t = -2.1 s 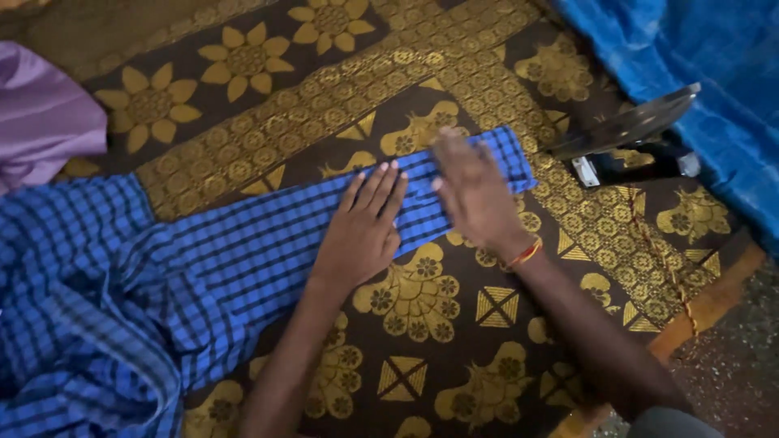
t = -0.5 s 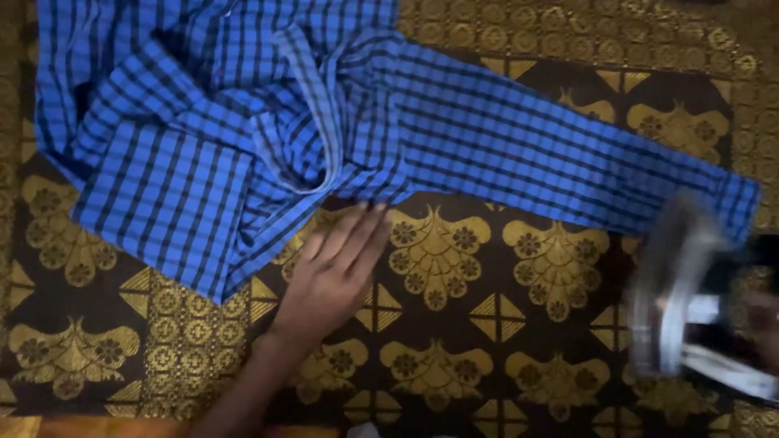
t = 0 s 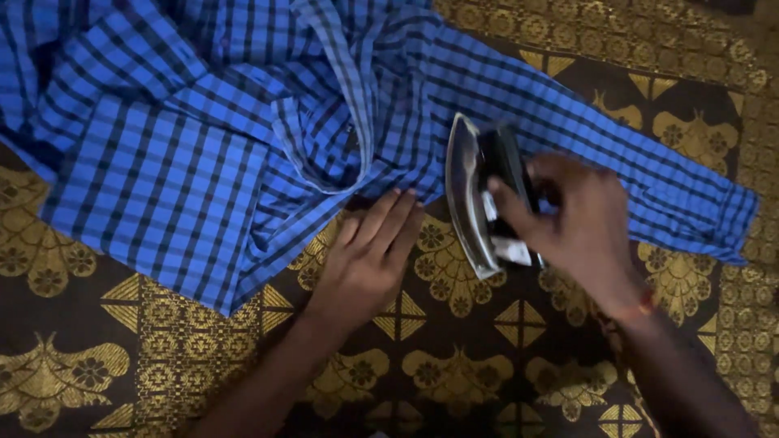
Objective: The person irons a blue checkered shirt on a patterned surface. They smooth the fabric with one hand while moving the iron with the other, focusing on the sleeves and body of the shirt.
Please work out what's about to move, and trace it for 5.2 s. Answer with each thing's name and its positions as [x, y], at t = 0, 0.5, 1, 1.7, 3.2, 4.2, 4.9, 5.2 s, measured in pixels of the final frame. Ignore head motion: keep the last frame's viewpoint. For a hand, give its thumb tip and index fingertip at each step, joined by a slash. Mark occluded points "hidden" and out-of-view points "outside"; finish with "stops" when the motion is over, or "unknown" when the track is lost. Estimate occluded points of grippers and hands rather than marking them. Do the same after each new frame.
steel iron with black handle: [489, 201] [482, 186] [503, 253] [530, 229] [565, 227] [597, 223] [607, 234] [614, 231]
left hand: [404, 236]/[412, 209] [403, 230]/[410, 205] [409, 236]/[422, 205] [464, 231]/[464, 210] [596, 204]/[583, 188] [638, 221]/[620, 195] [647, 232]/[623, 202] [655, 228]/[633, 200]
right hand: [503, 183]/[519, 171] [493, 165]/[507, 159] [508, 246]/[526, 260] [643, 194]/[614, 201] [649, 231]/[664, 226] [655, 267]/[672, 256] [664, 267]/[679, 255] [672, 270]/[691, 255]

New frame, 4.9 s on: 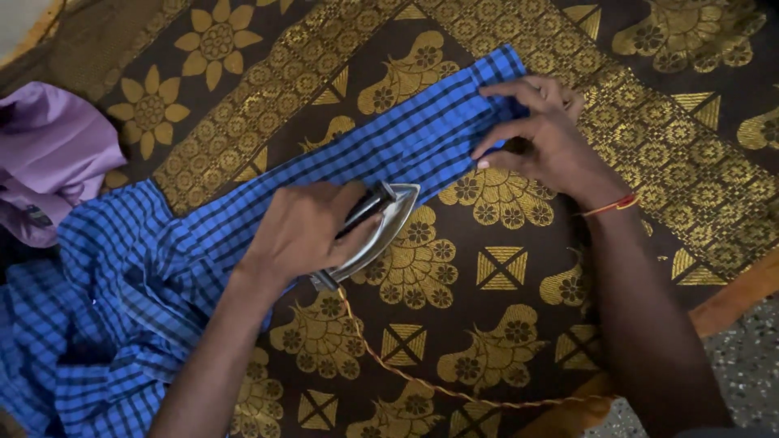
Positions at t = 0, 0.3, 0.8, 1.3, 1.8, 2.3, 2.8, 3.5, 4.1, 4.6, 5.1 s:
steel iron with black handle: [363, 234] [367, 226] [385, 207] [400, 208] [415, 207] [424, 198] [427, 191] [435, 191] [442, 185] [392, 230] [328, 273]
left hand: [370, 213]/[352, 200] [377, 202]/[358, 190] [404, 183]/[383, 168] [416, 190]/[396, 171] [427, 195]/[410, 167] [447, 178]/[426, 160] [450, 172]/[432, 150] [456, 171]/[441, 150] [468, 158]/[450, 139] [401, 208]/[387, 195] [317, 259]/[306, 242]
right hand: [485, 178]/[479, 161] [494, 173]/[486, 152] [494, 155]/[496, 133] [494, 159]/[496, 135] [502, 154]/[502, 139] [502, 138]/[505, 128] [504, 140]/[513, 131] [508, 137]/[516, 130] [514, 137]/[520, 128] [510, 134]/[517, 126] [507, 137]/[511, 126]

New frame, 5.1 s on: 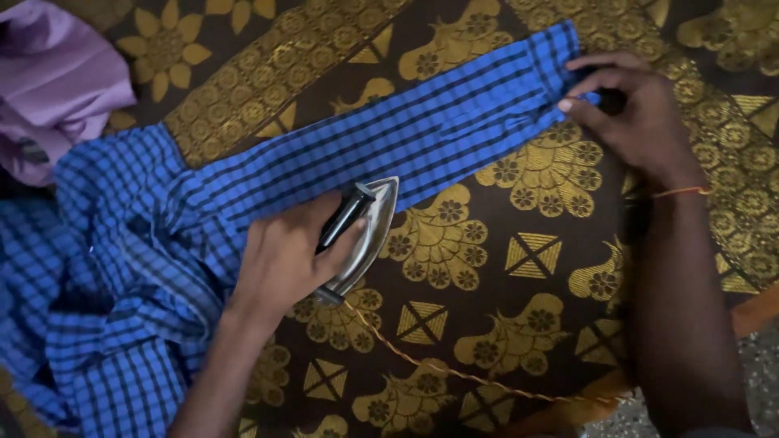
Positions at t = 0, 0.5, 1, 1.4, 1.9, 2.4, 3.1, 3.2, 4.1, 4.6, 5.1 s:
steel iron with black handle: [352, 237] [326, 252] [389, 203] [416, 190] [435, 170] [397, 186] [331, 234] [331, 234] [327, 225] [249, 187] [284, 209]
left hand: [348, 221]/[336, 202] [307, 233]/[301, 219] [391, 184]/[383, 175] [436, 166]/[422, 162] [463, 145]/[446, 130] [398, 157]/[382, 133] [181, 298]/[173, 283] [177, 265]/[168, 260] [189, 136]/[169, 138] [181, 139]/[166, 136] [174, 133]/[165, 142]
right hand: [563, 110]/[569, 98] [559, 108]/[570, 103] [560, 107]/[571, 101] [554, 108]/[562, 96] [557, 105]/[564, 94] [565, 93]/[568, 85] [449, 134]/[442, 122] [337, 219]/[344, 188] [269, 238]/[275, 209] [161, 201]/[184, 161] [218, 227]/[235, 197]

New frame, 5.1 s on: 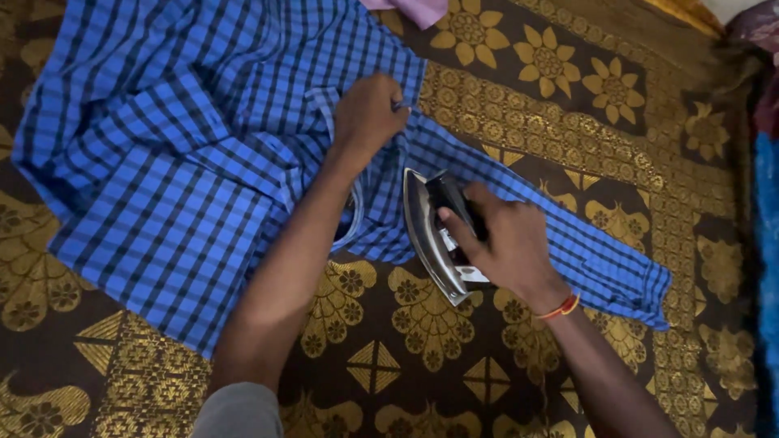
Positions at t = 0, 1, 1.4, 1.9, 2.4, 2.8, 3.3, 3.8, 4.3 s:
steel iron with black handle: [446, 235] [440, 201] [441, 202] [442, 179] [452, 192] [468, 216] [468, 193] [478, 261] [484, 184]
left hand: [408, 109]/[394, 105] [404, 117]/[395, 104] [402, 117]/[391, 108] [404, 110]/[391, 104] [407, 118]/[392, 111] [410, 117]/[394, 114] stops
right hand: [450, 214]/[464, 206] [444, 160]/[458, 166] [441, 164]/[457, 162] [442, 135]/[460, 132] [454, 147]/[468, 145] [468, 176]/[473, 197] [467, 146]/[481, 178] [481, 218]/[481, 244] [488, 130]/[501, 158]

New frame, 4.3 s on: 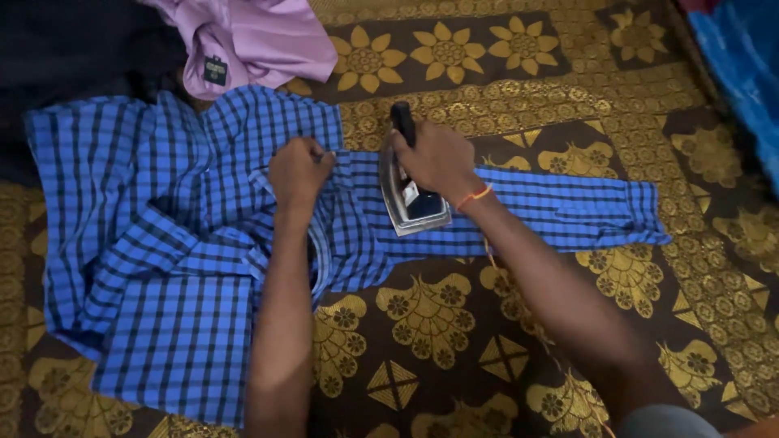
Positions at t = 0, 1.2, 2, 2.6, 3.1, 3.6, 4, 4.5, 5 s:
steel iron with black handle: [411, 176] [457, 229] [457, 209] [449, 205] [471, 236] [487, 213] [493, 241] [520, 209] [516, 234]
left hand: [333, 154]/[320, 155] [330, 157]/[318, 160] [412, 169]/[396, 168] [445, 166]/[417, 144] [468, 200]/[446, 169] [494, 180]/[473, 161] [502, 206]/[481, 176] [528, 180]/[519, 152] [524, 207]/[515, 177]
right hand: [392, 132]/[421, 146] [435, 191]/[452, 216] [494, 143]/[499, 154] [549, 197]/[556, 182] [551, 196]/[556, 183] [576, 202]/[580, 185] [608, 208]/[623, 193] [599, 204]/[617, 187] [600, 203]/[617, 189]

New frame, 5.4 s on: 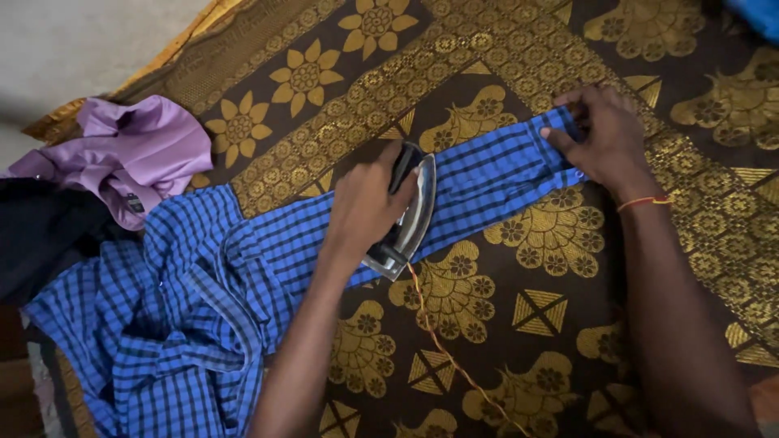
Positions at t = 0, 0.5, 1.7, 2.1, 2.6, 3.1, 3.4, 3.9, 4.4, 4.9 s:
steel iron with black handle: [403, 211] [413, 218] [411, 180] [468, 185] [457, 194] [475, 187] [476, 184] [466, 173] [471, 169] [465, 160]
left hand: [411, 176]/[400, 142] [421, 186]/[410, 147] [407, 164]/[407, 123] [486, 161]/[491, 115] [471, 175]/[479, 133] [495, 176]/[505, 130] [494, 169]/[501, 123] [481, 146]/[483, 97] [489, 138]/[491, 87] [484, 123]/[474, 78]
right hand: [543, 139]/[560, 108] [540, 148]/[568, 142] [543, 142]/[561, 133] [544, 140]/[561, 129] [548, 142]/[564, 133] stops

